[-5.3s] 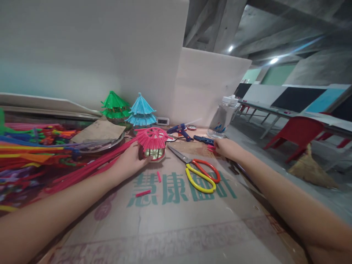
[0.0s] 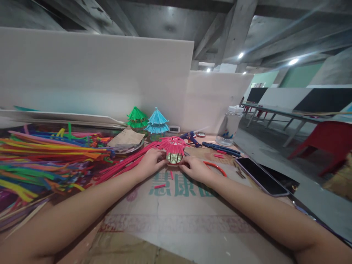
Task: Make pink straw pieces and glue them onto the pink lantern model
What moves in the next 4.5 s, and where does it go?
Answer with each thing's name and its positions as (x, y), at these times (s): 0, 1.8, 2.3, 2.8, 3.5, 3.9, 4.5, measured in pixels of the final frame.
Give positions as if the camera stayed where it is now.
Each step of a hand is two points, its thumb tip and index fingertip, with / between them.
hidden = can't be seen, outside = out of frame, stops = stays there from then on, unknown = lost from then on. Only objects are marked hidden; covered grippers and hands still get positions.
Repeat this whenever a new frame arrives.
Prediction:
long pink pipe cleaner: hidden hidden (140, 134) (168, 120) (219, 131) (180, 133) (234, 149)
short pink pipe cleaner piece: (160, 186) (160, 186) (160, 186) (160, 186) (163, 185) (167, 182) (172, 177)
left hand: (169, 161)/(166, 160) (136, 159)/(132, 162) (133, 141)/(129, 138) (149, 134)/(149, 135) (160, 185)/(160, 186) (176, 174)/(169, 176) (167, 178)/(165, 180)

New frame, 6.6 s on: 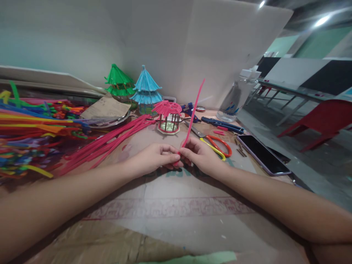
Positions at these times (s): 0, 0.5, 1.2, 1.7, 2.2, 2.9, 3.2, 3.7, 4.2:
long pink pipe cleaner: (193, 116) (200, 117) (197, 114) (193, 115) (193, 113) (194, 112) (193, 114) (185, 125) (190, 117)
short pink pipe cleaner piece: (177, 162) hidden hidden (151, 141) stops
short pink pipe cleaner piece: (164, 153) (164, 153) (175, 153) (177, 160) (176, 160) (177, 155) (177, 156) (178, 158) (178, 159)
left hand: (183, 156)/(181, 159) (161, 140)/(161, 142) (178, 152)/(174, 160) (183, 156)/(178, 159) (184, 156)/(181, 162) (184, 160)/(181, 159) (183, 161)/(180, 159) (182, 161)/(182, 141) (179, 153)/(179, 162)
right hand: (178, 149)/(182, 151) (181, 146)/(184, 149) (180, 149)/(184, 151) (179, 149)/(183, 152) (180, 149)/(183, 151) (179, 149)/(183, 153) (179, 150)/(182, 153) (175, 154)/(178, 158) (177, 151)/(179, 155)

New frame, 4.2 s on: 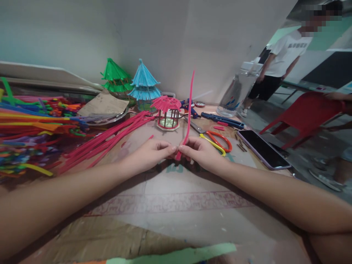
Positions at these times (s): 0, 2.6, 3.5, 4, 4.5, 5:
scissors with yellow and orange handles: (207, 136) (230, 130) (213, 150) stops
long pink pipe cleaner: (190, 112) (178, 95) (183, 99) (182, 101) (185, 102) (187, 87)
short pink pipe cleaner piece: (178, 155) (171, 139) (174, 142) stops
left hand: (179, 149)/(179, 158) (176, 144)/(172, 148) (176, 150)/(175, 151) (179, 149)/(177, 152) stops
right hand: (177, 147)/(179, 151) (223, 136)/(221, 129) (208, 161)/(203, 152) (207, 162)/(203, 155) (207, 161)/(202, 153) (212, 164)/(203, 154)

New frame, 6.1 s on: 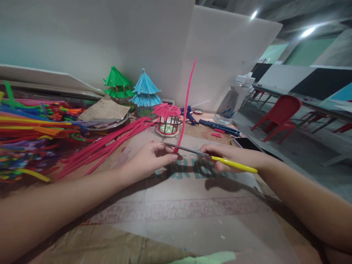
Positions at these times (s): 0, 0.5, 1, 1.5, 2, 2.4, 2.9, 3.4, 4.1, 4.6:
long pink pipe cleaner: (186, 104) (185, 102) (180, 115) (180, 115) (180, 115) (179, 111) (207, 97) (223, 101) (195, 107) (149, 87)
short pink pipe cleaner piece: (175, 150) (175, 151) (174, 149) (164, 142) (167, 144) (170, 145) (174, 146) (173, 149) (173, 148) hidden
left hand: (179, 156)/(179, 158) (179, 157)/(180, 158) (179, 154)/(175, 158) (167, 146)/(170, 143) (173, 150)/(173, 154) (174, 151)/(174, 155) (174, 149)/(176, 152) (175, 152)/(176, 155) (174, 149)/(176, 153) (175, 154)/(174, 159)
right hand: (212, 170)/(202, 160) (210, 171)/(201, 160) (204, 168)/(202, 159) (209, 171)/(209, 162) (193, 134)/(191, 138) (179, 134)/(182, 141) (178, 143)/(177, 150) (175, 147)/(170, 148) (176, 145)/(177, 149) (176, 149)/(173, 149)

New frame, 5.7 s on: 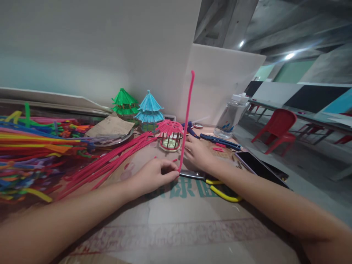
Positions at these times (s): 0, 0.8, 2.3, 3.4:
long pink pipe cleaner: (186, 121) (179, 119) (196, 131) (197, 128)
left hand: (179, 173)/(177, 181) (179, 172)/(177, 179) (181, 169)/(180, 173) (181, 172)/(180, 182)
right hand: (181, 149)/(179, 150) (217, 138)/(222, 142) (180, 163)/(182, 166) (178, 165)/(180, 167)

